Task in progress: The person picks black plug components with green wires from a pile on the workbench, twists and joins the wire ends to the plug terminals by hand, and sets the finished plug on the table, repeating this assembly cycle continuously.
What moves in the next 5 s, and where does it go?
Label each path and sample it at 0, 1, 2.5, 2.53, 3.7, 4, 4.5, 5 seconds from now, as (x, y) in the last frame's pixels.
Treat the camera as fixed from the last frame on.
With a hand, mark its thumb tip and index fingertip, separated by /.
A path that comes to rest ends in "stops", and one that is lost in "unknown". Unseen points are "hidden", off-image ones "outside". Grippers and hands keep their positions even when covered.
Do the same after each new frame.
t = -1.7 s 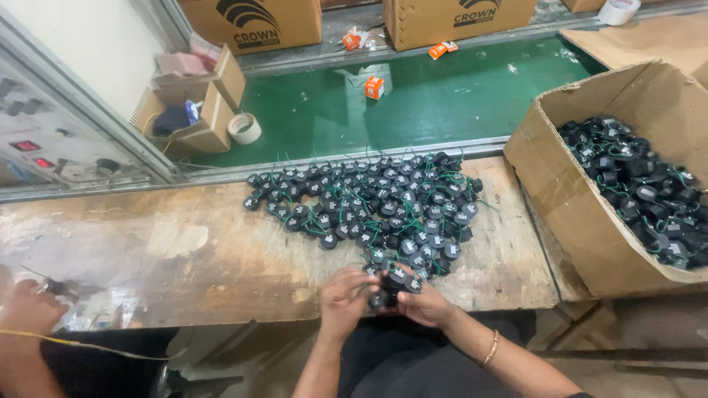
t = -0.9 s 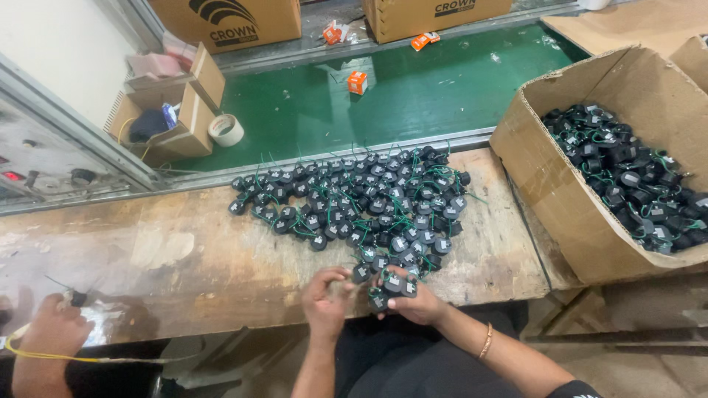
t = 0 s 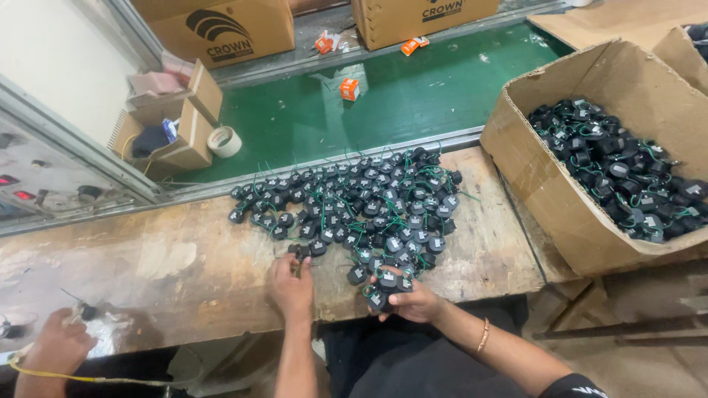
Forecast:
bunch of black plugs with green wires: (387, 289) (389, 282) (532, 184) (559, 165) hidden hidden hidden hidden
black plug with green wire: (298, 252) (303, 259) hidden hidden (371, 294) (376, 288) (382, 298) (383, 298)
black plug with green wire: (316, 248) (316, 248) (316, 248) (316, 248) (316, 248) (316, 248) (316, 248) (323, 262)
left hand: (308, 256)/(297, 257) (366, 280)/(365, 273) (318, 266)/(319, 257) (317, 266)/(318, 256) (363, 282)/(366, 278) (378, 287)/(366, 284) (322, 260)/(312, 253) (337, 261)/(312, 248)
right hand: (389, 299)/(369, 274) (385, 301)/(380, 266) (533, 204)/(540, 178) (560, 185)/(566, 158) (377, 308)/(364, 281) (374, 302)/(368, 286) (376, 311)/(371, 292) (379, 309)/(366, 287)

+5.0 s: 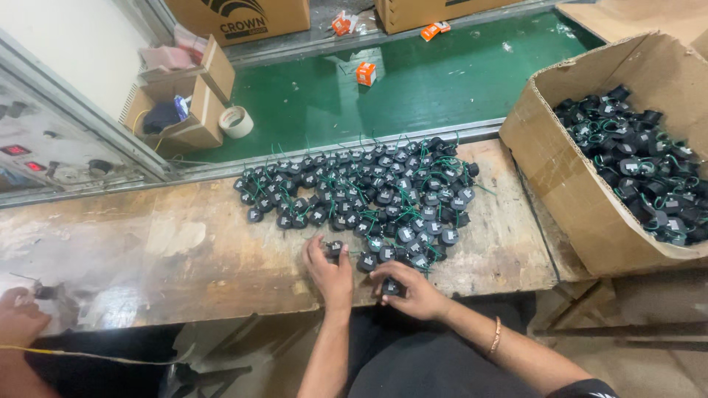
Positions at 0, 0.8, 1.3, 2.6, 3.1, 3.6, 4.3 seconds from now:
black plug with green wire: (392, 287) (398, 293) (396, 303) (384, 295) (392, 293) (388, 295) (408, 287)
left hand: (345, 248)/(322, 234) (379, 278)/(379, 265) (389, 297)/(393, 293) (375, 276)/(369, 259) (379, 286)/(384, 279) (382, 292)/(368, 288) (322, 244)/(297, 225)
right hand: (386, 298)/(373, 276) (382, 307)/(379, 273) (381, 327)/(375, 296) (381, 313)/(368, 303) (384, 315)/(377, 279) (381, 315)/(375, 287) (393, 312)/(398, 293)

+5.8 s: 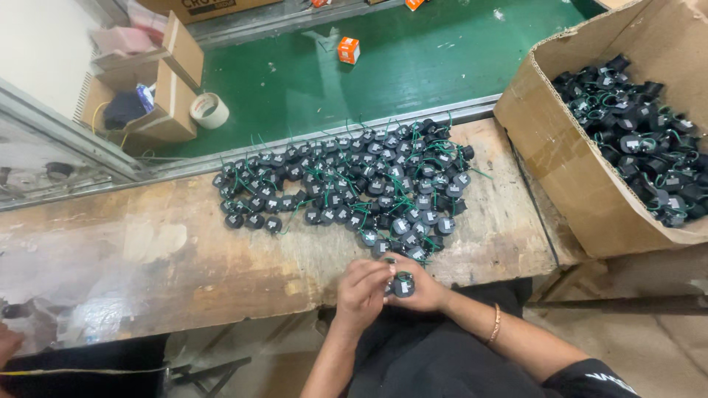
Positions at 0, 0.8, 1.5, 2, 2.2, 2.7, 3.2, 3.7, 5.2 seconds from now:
black plug with green wire: (403, 284) (400, 284) (399, 285) (400, 287) (399, 286) (407, 272) (407, 277) (410, 265) (412, 278)
black plug with green wire: hidden (380, 283) (382, 284) (378, 288) (378, 286) (389, 273) (389, 279) (392, 259) (394, 278)
black plug with green wire: (273, 224) (273, 224) (273, 224) (273, 224) (273, 224) (273, 224) (287, 230) (338, 275) (380, 292)
left hand: (388, 273)/(391, 268) (367, 280)/(359, 268) (374, 282)/(378, 267) (326, 262)/(318, 253) (301, 240)/(284, 227) (318, 242)/(296, 215) (302, 235)/(279, 222) (340, 274)/(336, 262) (330, 238)/(323, 233)
right hand: (384, 301)/(382, 278) (381, 298)/(375, 278) (378, 295)/(375, 276) (379, 302)/(372, 282) (382, 303)/(373, 283) (396, 292)/(378, 275) (396, 298)/(377, 279) (401, 278)/(383, 257) (393, 300)/(383, 280)

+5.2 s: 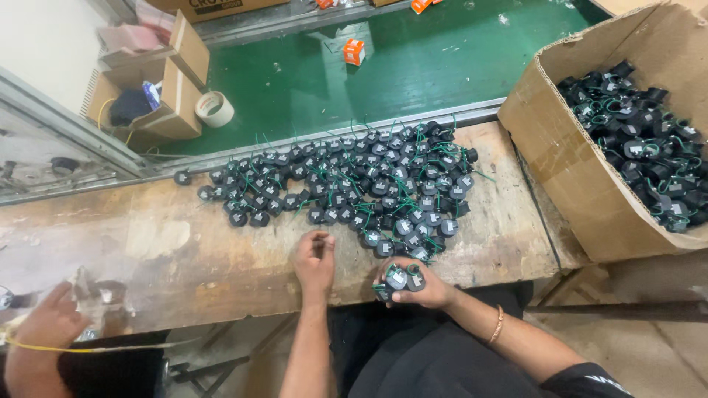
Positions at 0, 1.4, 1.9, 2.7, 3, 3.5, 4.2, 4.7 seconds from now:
black plug with green wire: hidden hidden (312, 236) (382, 280) (384, 287) (384, 283) (390, 279) (385, 285)
left hand: (332, 238)/(325, 233) (349, 230)/(331, 205) (307, 236)/(306, 229) (382, 267)/(368, 270) (340, 231)/(332, 229) (327, 234)/(319, 230) (377, 281)/(380, 273) (345, 247)/(342, 247)
right hand: (395, 300)/(385, 281) (418, 293)/(413, 286) (378, 284)/(368, 256) (377, 294)/(376, 275) (376, 299)/(369, 283) (380, 293)/(366, 270) (380, 293)/(374, 274) (378, 299)/(370, 281)

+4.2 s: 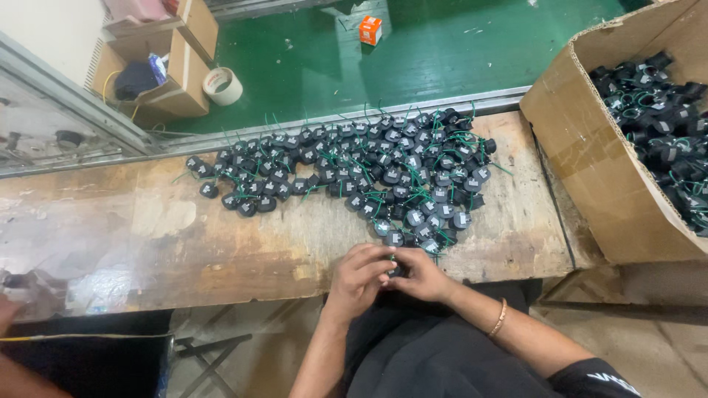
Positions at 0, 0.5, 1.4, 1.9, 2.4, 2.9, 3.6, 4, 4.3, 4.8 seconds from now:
black plug with green wire: (396, 269) (391, 275) (396, 275) (394, 280) (394, 267) (397, 270) (694, 207) hidden hidden hidden
black plug with green wire: hidden hidden (324, 215) (385, 281) (383, 276) (382, 272) hidden hidden hidden hidden
left hand: (384, 271)/(388, 263) (353, 234)/(349, 235) (325, 209)/(322, 199) (386, 268)/(389, 268) (376, 258)/(376, 255) (384, 263)/(370, 261) (357, 227)/(353, 221) (370, 234)/(369, 217) (373, 232)/(371, 212) (340, 226)/(339, 220)
right hand: (386, 282)/(380, 263) (384, 289)/(377, 270) (388, 282)/(374, 275) (386, 299)/(374, 260) (389, 285)/(381, 259) (385, 284)/(385, 261) (641, 197)/(686, 185) (633, 184)/(647, 165) (461, 277)/(458, 269) (420, 284)/(409, 251)

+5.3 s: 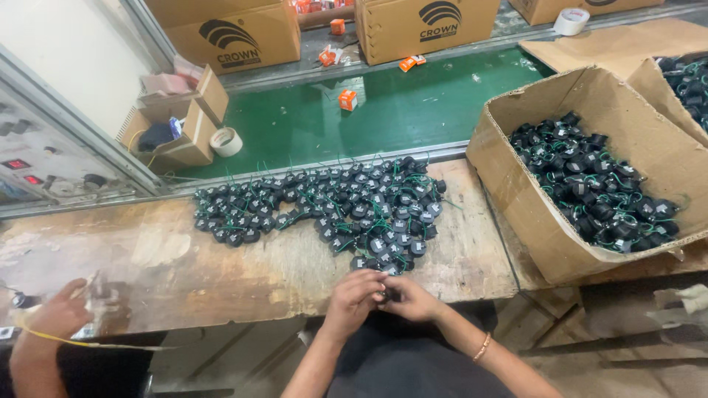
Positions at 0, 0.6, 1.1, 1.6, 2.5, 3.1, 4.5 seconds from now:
left hand: (378, 293)/(380, 287) (381, 294)/(383, 288) (347, 267)/(338, 248) (334, 269)/(333, 246) (373, 283)/(381, 274) (384, 294)/(374, 289) (329, 254)/(330, 246)
right hand: (372, 306)/(364, 289) (375, 312)/(370, 294) (383, 302)/(373, 288) (382, 305)/(377, 298) (383, 305)/(378, 284) (384, 304)/(382, 291) (380, 305)/(375, 302)

